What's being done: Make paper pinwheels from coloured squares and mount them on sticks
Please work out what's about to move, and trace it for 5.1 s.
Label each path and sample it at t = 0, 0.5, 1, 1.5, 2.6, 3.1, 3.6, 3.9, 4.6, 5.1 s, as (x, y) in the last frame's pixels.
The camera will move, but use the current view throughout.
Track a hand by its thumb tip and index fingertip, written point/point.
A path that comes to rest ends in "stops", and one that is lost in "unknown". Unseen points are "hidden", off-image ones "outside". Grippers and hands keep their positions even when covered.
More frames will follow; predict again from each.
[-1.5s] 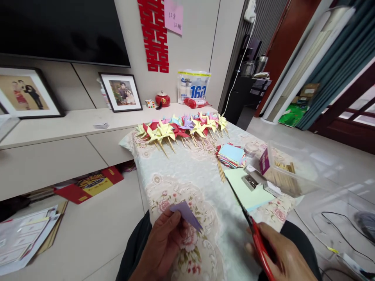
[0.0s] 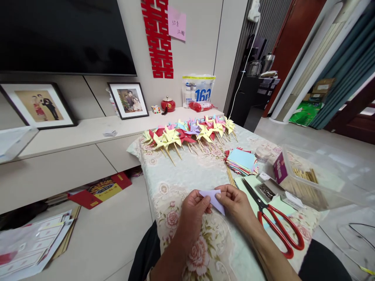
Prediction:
purple paper square: (213, 199) (215, 202) (214, 203) (209, 198) (216, 196) (216, 197) (218, 202) (219, 204) (222, 204) (212, 205)
left hand: (212, 197)/(209, 199) (216, 206)/(211, 192) (214, 204)/(211, 195) (211, 201)/(207, 196) (212, 206)/(208, 198) (211, 210)/(213, 199) (209, 210)/(212, 200) (211, 211)/(215, 201) (217, 216)/(213, 199) (211, 206)/(207, 198)
right hand: (215, 194)/(215, 193) (218, 197)/(215, 193) (216, 195)/(211, 195) (216, 202)/(212, 189) (223, 190)/(215, 185) (220, 194)/(218, 199) (218, 200)/(217, 197) (218, 205)/(216, 197) (216, 204)/(216, 193) (218, 201)/(215, 188)

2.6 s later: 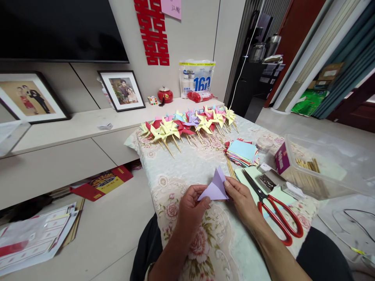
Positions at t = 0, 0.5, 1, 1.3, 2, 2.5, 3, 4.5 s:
purple paper square: (216, 188) (216, 189) (218, 194) (218, 196) (221, 195) (211, 197) (212, 203) (216, 176)
left hand: (212, 198)/(208, 189) (210, 202)/(213, 190) (208, 202)/(212, 192) (210, 203)/(215, 192) (217, 207)/(213, 191) (211, 197)/(206, 190) (209, 201)/(206, 188) (219, 174)/(216, 169)
right hand: (223, 182)/(215, 176) (220, 185)/(218, 190) (218, 192)/(217, 189) (217, 196)/(216, 189) (216, 196)/(215, 185) (218, 193)/(215, 180) (218, 196)/(214, 183) (232, 180)/(232, 171)

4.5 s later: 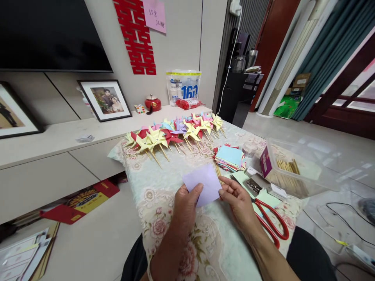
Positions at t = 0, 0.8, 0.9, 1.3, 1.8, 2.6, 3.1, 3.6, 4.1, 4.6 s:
purple paper square: (203, 185) (204, 186) (204, 186) (203, 187) (206, 192) (209, 190) (212, 184) (204, 193) (200, 186) (190, 174)
left hand: (205, 183)/(203, 178) (203, 183)/(202, 177) (203, 183)/(202, 177) (203, 183)/(201, 177) (206, 187)/(205, 183) (206, 185)/(207, 181) (209, 187)/(208, 184) (205, 195)/(206, 191) (203, 186)/(205, 182) (193, 173)/(193, 171)
right hand: (219, 188)/(219, 179) (218, 191)/(219, 178) (218, 192)/(218, 178) (217, 193)/(217, 180) (221, 189)/(217, 180) (217, 189)/(216, 176) (220, 186)/(221, 176) (213, 191)/(218, 174) (217, 184)/(221, 172) (199, 191)/(191, 184)

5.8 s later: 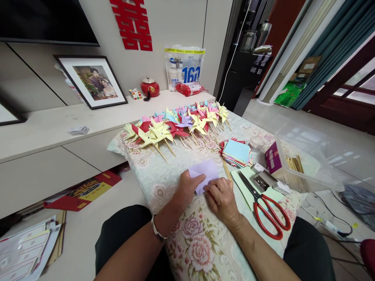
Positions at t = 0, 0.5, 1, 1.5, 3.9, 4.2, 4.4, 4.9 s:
purple paper square: (204, 175) (204, 175) (205, 172) (208, 174) (204, 189) (204, 190) (206, 186) (207, 177)
left hand: (208, 177)/(204, 176) (208, 177)/(204, 177) (207, 179)/(206, 179) (210, 182)/(211, 182) (201, 191)/(204, 188) (200, 192)/(200, 188) (203, 187)/(204, 187) (208, 180)/(211, 175)
right hand: (208, 190)/(204, 190) (208, 189)/(205, 189) (212, 186)/(209, 188) (215, 184)/(214, 187) (205, 191)/(199, 166) (208, 191)/(199, 167) (209, 188)/(203, 164) (209, 179)/(211, 158)

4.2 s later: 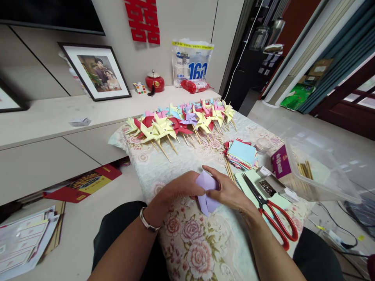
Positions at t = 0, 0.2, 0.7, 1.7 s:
purple paper square: (207, 191) (209, 188) (211, 179) (213, 178)
left hand: (203, 193)/(203, 189) (206, 188)/(207, 189) (212, 182)/(215, 177) (210, 179)/(207, 180)
right hand: (211, 193)/(202, 167) (213, 190)/(207, 164) (213, 180)/(216, 159) (214, 179)/(218, 159)

